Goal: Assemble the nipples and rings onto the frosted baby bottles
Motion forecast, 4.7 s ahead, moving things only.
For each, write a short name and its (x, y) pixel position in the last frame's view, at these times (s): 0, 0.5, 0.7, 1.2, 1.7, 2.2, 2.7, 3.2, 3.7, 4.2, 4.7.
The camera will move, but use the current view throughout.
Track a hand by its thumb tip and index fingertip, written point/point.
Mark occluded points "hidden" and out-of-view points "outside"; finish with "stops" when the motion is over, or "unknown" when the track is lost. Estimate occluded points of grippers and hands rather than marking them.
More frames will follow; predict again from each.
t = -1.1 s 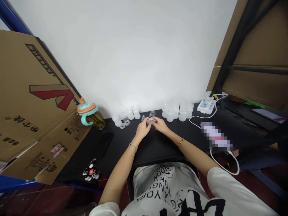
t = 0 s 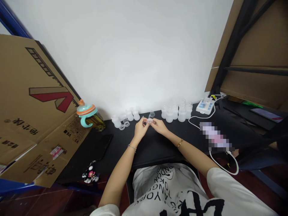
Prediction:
right hand: (150, 123)/(152, 125) (150, 123)/(152, 125) (150, 123)/(152, 126) (150, 123)/(153, 125) (151, 122)/(150, 120) (151, 123)/(150, 120) stops

